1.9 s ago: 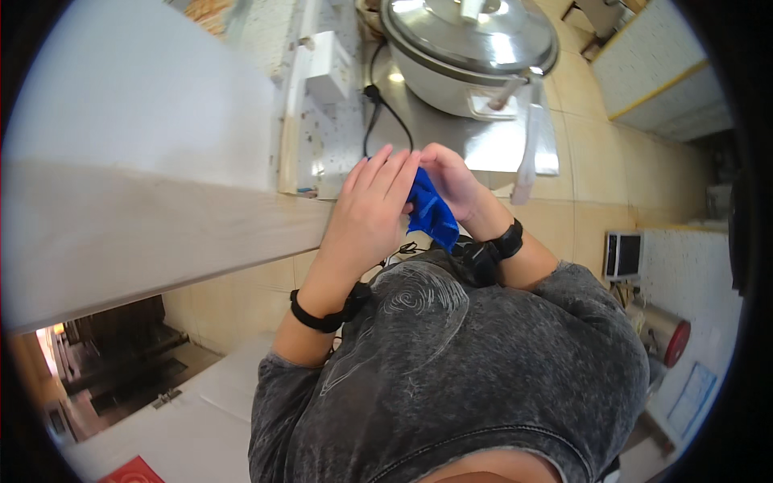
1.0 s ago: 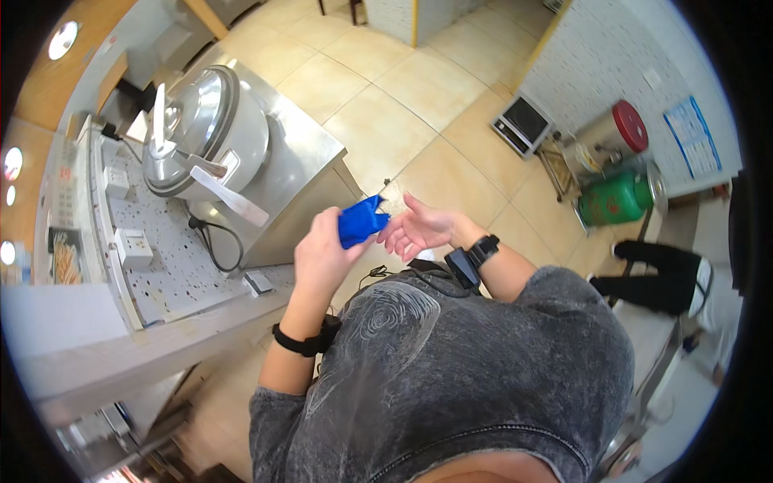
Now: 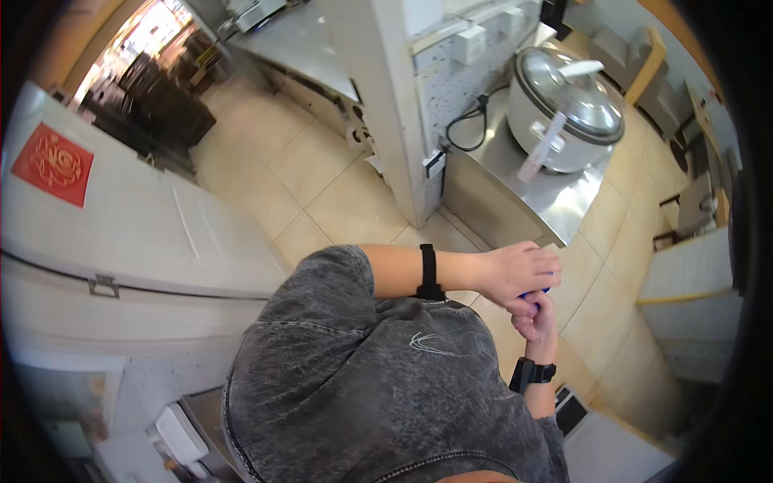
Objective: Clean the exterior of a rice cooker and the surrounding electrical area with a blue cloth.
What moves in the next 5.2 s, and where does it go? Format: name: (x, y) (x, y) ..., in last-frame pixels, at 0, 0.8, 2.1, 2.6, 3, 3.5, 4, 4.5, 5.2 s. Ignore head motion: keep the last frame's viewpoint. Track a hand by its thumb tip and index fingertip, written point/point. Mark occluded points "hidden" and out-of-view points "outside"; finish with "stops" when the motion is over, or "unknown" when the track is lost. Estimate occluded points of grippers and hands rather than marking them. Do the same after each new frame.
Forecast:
blue cloth: (535, 292) (394, 199) (509, 297) (610, 354) (666, 318) (681, 222) (688, 164) (696, 144) (709, 144)
left hand: (530, 314)/(550, 281) (384, 188)/(384, 186) (508, 289)/(509, 285) (613, 343)/(612, 341) (665, 309)/(663, 309) (678, 218)/(677, 215) (685, 160)/(684, 159) (694, 141)/(694, 141) (708, 142)/(708, 142)
right hand: (525, 297)/(519, 297) (381, 194)/(388, 205) (503, 287)/(501, 297) (615, 343)/(611, 349) (668, 307)/(666, 313) (680, 214)/(681, 218) (687, 157)/(689, 162) (695, 138)/(696, 141) (708, 141)/(708, 142)

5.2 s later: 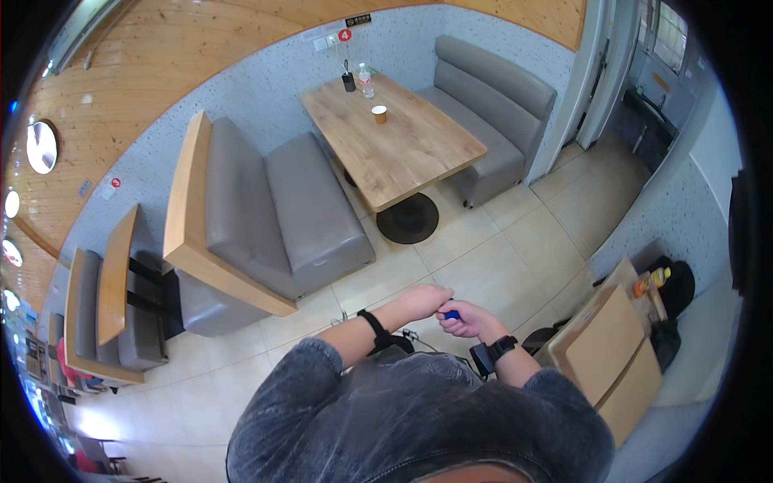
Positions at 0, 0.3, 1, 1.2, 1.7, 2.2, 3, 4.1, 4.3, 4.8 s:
blue cloth: (451, 315) (532, 238) (620, 156) (629, 139) (647, 125) (659, 111) hidden (656, 112) (661, 119) (626, 159)
left hand: (443, 304)/(442, 301) (527, 238)/(539, 228) (615, 156)/(623, 156) (625, 138)/(631, 138) (645, 125)/(648, 125) (657, 109)/(657, 108) (654, 100)/(653, 100) (654, 110)/(653, 111) (657, 117)/(658, 119) (649, 148)/(650, 154)
right hand: (440, 310)/(445, 317) (533, 237)/(530, 245) (622, 152)/(619, 156) (631, 135)/(629, 140) (649, 121)/(648, 124) (659, 108)/(659, 111) (656, 101)/(657, 102) (657, 113)/(658, 115) (659, 116)/(661, 123) (628, 157)/(625, 159)

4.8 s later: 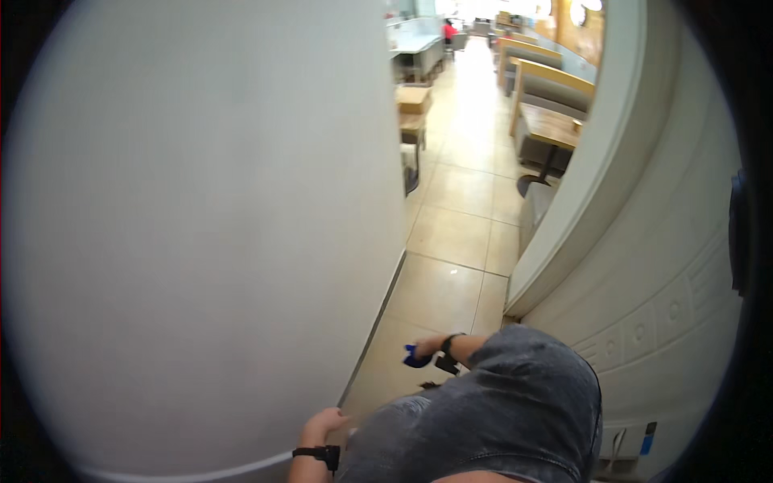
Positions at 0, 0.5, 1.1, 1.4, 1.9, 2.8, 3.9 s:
blue cloth: (415, 356) (492, 333) (502, 235) (514, 225) (505, 159) (498, 123) (409, 89)
left hand: (354, 419)/(344, 418) (422, 315)/(414, 317) (459, 226)/(455, 231) (460, 191)/(454, 196) (473, 140)/(469, 147) (450, 112)/(448, 117) (388, 89)/(389, 93)
right hand: (412, 363)/(417, 362) (489, 329)/(495, 331) (500, 230)/(501, 234) (510, 218)/(510, 222) (503, 154)/(505, 160) (492, 120)/(495, 123) (407, 88)/(407, 89)

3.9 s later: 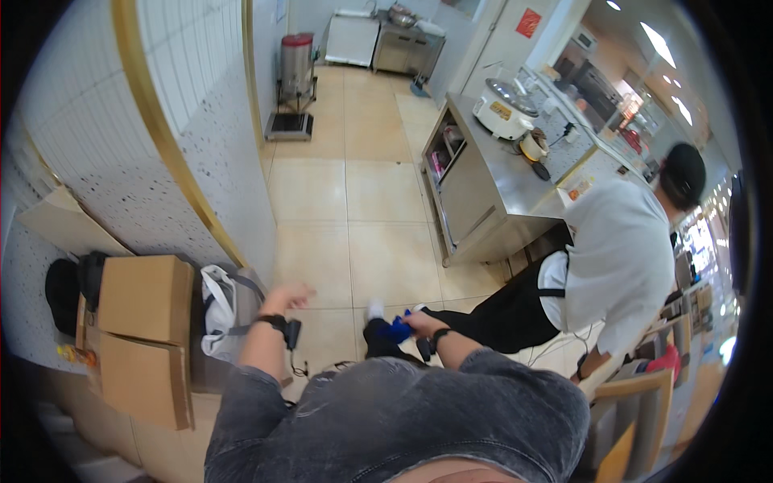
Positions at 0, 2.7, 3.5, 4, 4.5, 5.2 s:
blue cloth: (399, 328) (444, 63) (464, 71) (476, 75) (491, 71) (515, 76)
left hand: (312, 292)/(307, 297) (448, 46)/(449, 47) (476, 24)/(477, 21) (478, 75)/(478, 78) (505, 72)/(501, 73) (512, 62)/(517, 59)
right hand: (398, 320)/(399, 321) (448, 63)/(448, 64) (476, 71)/(475, 72) (485, 77)/(483, 79) (500, 75)/(501, 76) (516, 74)/(522, 79)

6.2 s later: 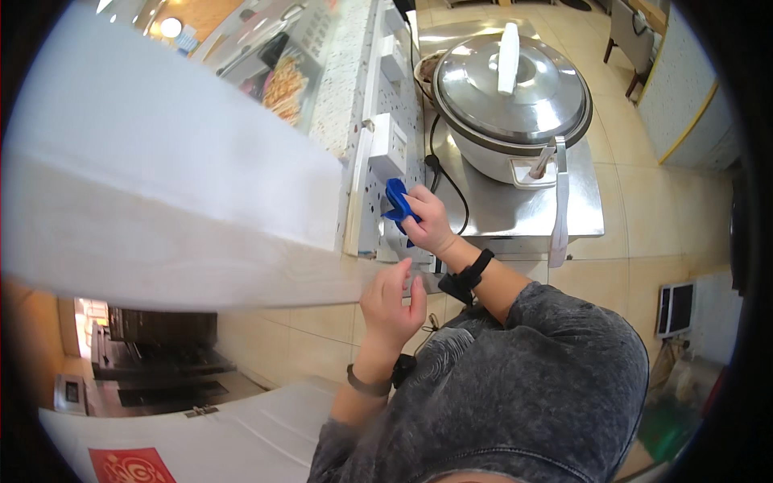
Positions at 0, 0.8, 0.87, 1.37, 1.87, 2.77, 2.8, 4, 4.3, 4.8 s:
blue cloth: (399, 203) (399, 139) (394, 141) (407, 146) (411, 150) (398, 156) (396, 155) (405, 135) (396, 129) (400, 140)
left hand: (416, 280)/(407, 260) (401, 285)/(402, 270) (400, 283)/(401, 269) (402, 263)/(400, 243) (418, 199)/(410, 167) (395, 178)/(381, 151) (395, 178)/(381, 151) unknown
right hand: (404, 212)/(393, 196) (407, 154)/(401, 138) (404, 156)/(397, 139) (412, 161)/(407, 145) (412, 162)/(407, 146) (400, 164)/(395, 151) (399, 162)/(393, 150) (409, 146)/(406, 134) (402, 144)/(398, 130) (404, 156)/(397, 138)

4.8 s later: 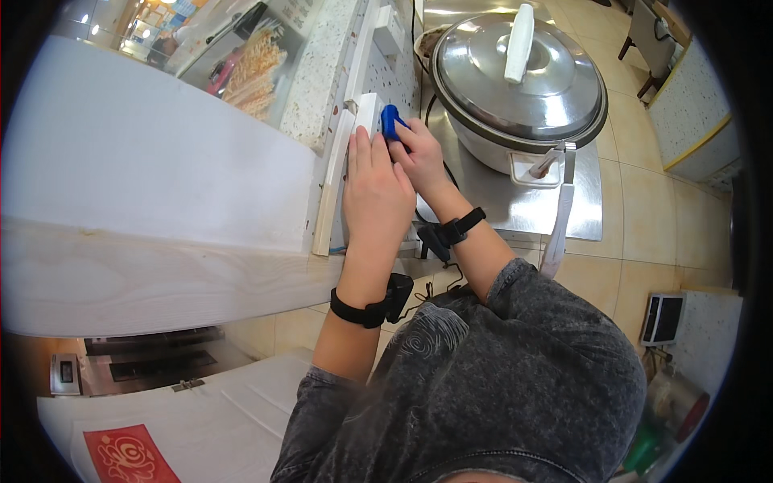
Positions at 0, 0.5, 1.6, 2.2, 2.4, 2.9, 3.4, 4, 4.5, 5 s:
blue cloth: (390, 122) (388, 116) (390, 119) (403, 119) (387, 125) (393, 146) (393, 131) (384, 137) (387, 139) (382, 152)
right hand: (394, 141)/(387, 120) (392, 136)/(388, 118) (395, 130)/(392, 123) (408, 128)/(403, 122) (394, 136)/(387, 129) (399, 155)/(392, 150) (406, 149)/(393, 129) (399, 154)/(384, 136) (400, 156)/(387, 137) (396, 171)/(383, 152)

